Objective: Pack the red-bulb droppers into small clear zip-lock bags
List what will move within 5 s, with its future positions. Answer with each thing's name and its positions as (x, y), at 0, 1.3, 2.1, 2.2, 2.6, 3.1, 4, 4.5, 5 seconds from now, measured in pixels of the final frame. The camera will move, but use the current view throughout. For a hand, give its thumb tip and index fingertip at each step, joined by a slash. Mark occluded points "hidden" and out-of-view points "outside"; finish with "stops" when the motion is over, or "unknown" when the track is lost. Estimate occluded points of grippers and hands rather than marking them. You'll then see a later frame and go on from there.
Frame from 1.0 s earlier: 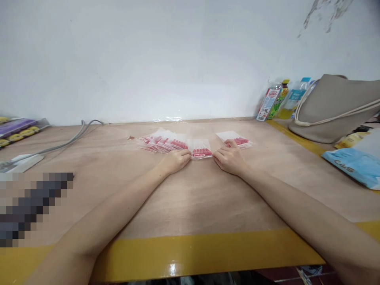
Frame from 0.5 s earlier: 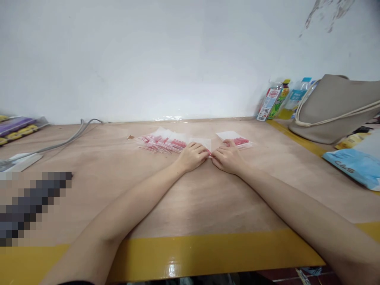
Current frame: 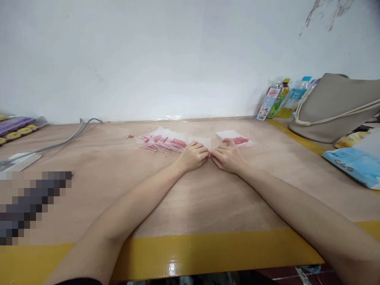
clear zip bag of red droppers: (202, 146) (205, 145) (226, 138) (229, 137) stops
clear zip bag of red droppers: (178, 141) hidden (191, 143) (193, 143) stops
left hand: (208, 154)/(206, 156) (196, 158)/(195, 148) (193, 154)/(196, 149) (194, 154)/(198, 149) (192, 153)/(195, 149) (198, 155)/(199, 150) (201, 150)/(200, 152) (196, 151)/(195, 153) (185, 151)/(183, 154)
right hand: (212, 154)/(214, 157) (215, 150)/(214, 151) (223, 150)/(225, 144) (214, 154)/(213, 150) (206, 152)/(205, 152) (207, 148)/(206, 151) (205, 148)/(207, 151) (209, 149)/(210, 151) (210, 149)/(210, 152)

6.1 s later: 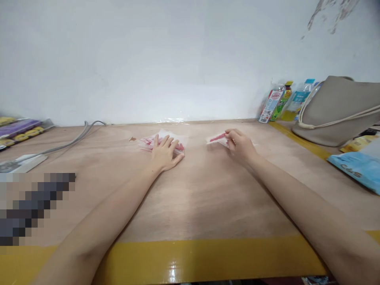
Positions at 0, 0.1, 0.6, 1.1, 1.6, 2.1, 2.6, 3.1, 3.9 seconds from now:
clear zip bag of red droppers: (218, 139) (221, 141) (231, 142) stops
clear zip bag of red droppers: (175, 145) (175, 144) (188, 147) (192, 148) stops
left hand: (184, 155)/(181, 142) (184, 155)/(180, 145) (192, 160)/(193, 151) (188, 156)/(191, 155) (190, 157)/(189, 156) (183, 154)/(183, 157) (197, 155)/(199, 156) (197, 154)/(197, 156) (196, 156)/(195, 158)
right hand: (228, 141)/(223, 140) (231, 143)/(227, 141) (232, 147)/(235, 143) (204, 157)/(202, 154) (205, 154)/(204, 155) (208, 151)/(208, 153) (201, 153)/(203, 155) stops

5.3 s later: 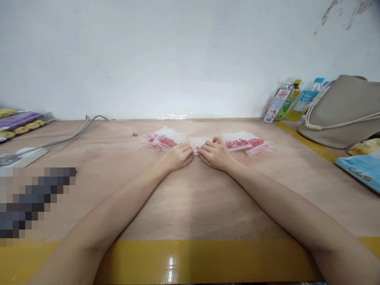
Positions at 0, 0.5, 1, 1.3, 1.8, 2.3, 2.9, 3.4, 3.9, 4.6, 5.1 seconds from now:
clear zip bag of red droppers: (199, 145) (201, 145) (215, 140) (240, 139) (238, 139) (238, 139) (238, 139) (238, 139) (238, 139) (238, 139) hidden
clear zip bag of red droppers: (168, 139) (168, 139) (169, 139) (170, 140) (196, 147) (198, 146) (197, 145) (196, 145) (196, 146) (200, 145) (229, 142)
left hand: (193, 153)/(192, 156) (192, 155)/(190, 157) (183, 151)/(182, 139) (183, 152)/(178, 146) (197, 161)/(195, 145) (186, 155)/(194, 148) (188, 152)/(189, 154) (199, 154)/(200, 154) (199, 153)/(198, 155) (189, 151)/(186, 154) (173, 147)/(169, 140)
right hand: (199, 151)/(203, 155) (213, 151)/(214, 152) (232, 138)/(229, 138) (255, 141)/(255, 141) (202, 160)/(201, 155) (209, 154)/(204, 150) (212, 150)/(209, 152) (202, 153)/(203, 154) (204, 152)/(204, 154) (218, 148)/(215, 150) (242, 142)/(245, 144)

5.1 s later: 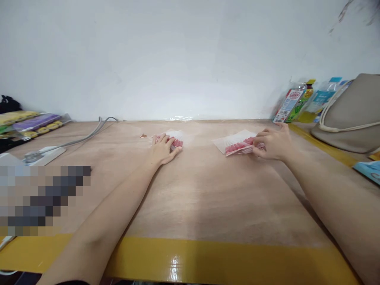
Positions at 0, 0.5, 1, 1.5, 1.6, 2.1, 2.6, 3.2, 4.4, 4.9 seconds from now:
clear zip bag of red droppers: (237, 143) (247, 139) (247, 139) (247, 139) (247, 139) (247, 139) (247, 139) (247, 139) hidden hidden
clear zip bag of red droppers: (175, 141) (201, 149) (201, 148) (202, 147) (202, 147) (201, 146) (202, 147) (200, 149) (238, 140) (239, 140)
clear zip bag of red droppers: hidden (168, 139) (168, 139) (168, 139) (168, 139) (168, 139) (168, 139) (168, 139) (168, 140) (181, 143)
left hand: (181, 148)/(177, 140) (200, 160)/(200, 151) (199, 158)/(201, 151) (204, 156)/(206, 154) (204, 155)/(206, 155) (207, 155)/(206, 156) (204, 155)/(203, 157) (193, 157)/(186, 159) (172, 143)/(168, 137) (185, 150)/(186, 146)
right hand: (252, 143)/(255, 145) (212, 158)/(213, 154) (212, 154)/(213, 156) (212, 153)/(213, 155) (211, 153)/(213, 156) (210, 154)/(211, 156) (212, 154)/(212, 156) (216, 154)/(215, 157) (258, 146)/(250, 139) (207, 156)/(204, 155)

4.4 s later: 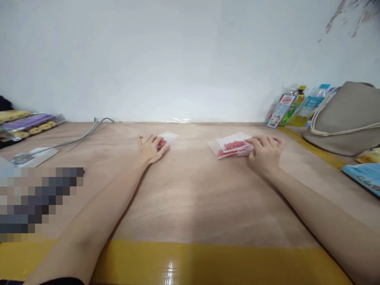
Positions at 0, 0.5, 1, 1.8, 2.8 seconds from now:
clear zip bag of red droppers: (164, 142) (178, 145) (158, 144) (199, 153) (198, 152)
clear zip bag of red droppers: hidden (180, 151) (146, 143) (150, 144) (150, 144)
left hand: (168, 145)/(165, 139) (181, 152)/(183, 148) (158, 146)/(154, 145) (201, 162)/(199, 152) (191, 160)/(192, 159)
right hand: (253, 149)/(246, 142) (203, 158)/(200, 158) (207, 160)/(205, 161) (203, 161)/(199, 153) (209, 157)/(208, 159)

